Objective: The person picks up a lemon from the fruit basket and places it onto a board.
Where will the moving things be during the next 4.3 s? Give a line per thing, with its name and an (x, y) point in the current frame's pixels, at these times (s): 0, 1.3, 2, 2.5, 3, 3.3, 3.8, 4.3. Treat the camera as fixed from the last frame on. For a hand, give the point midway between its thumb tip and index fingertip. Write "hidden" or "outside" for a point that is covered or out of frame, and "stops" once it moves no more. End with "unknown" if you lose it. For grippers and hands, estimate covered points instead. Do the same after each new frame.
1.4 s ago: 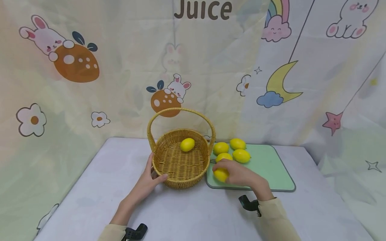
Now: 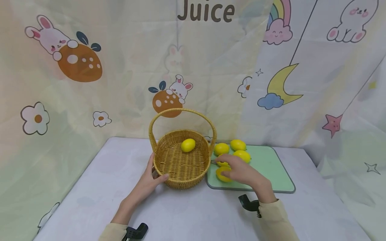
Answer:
yellow lemon: (188, 145) (186, 148) (187, 148) (188, 149) (190, 157) (189, 159) (189, 158) (196, 159)
right hand: (218, 169) (185, 151) (187, 150) (189, 151) (188, 159) (187, 161) (186, 161) (192, 162)

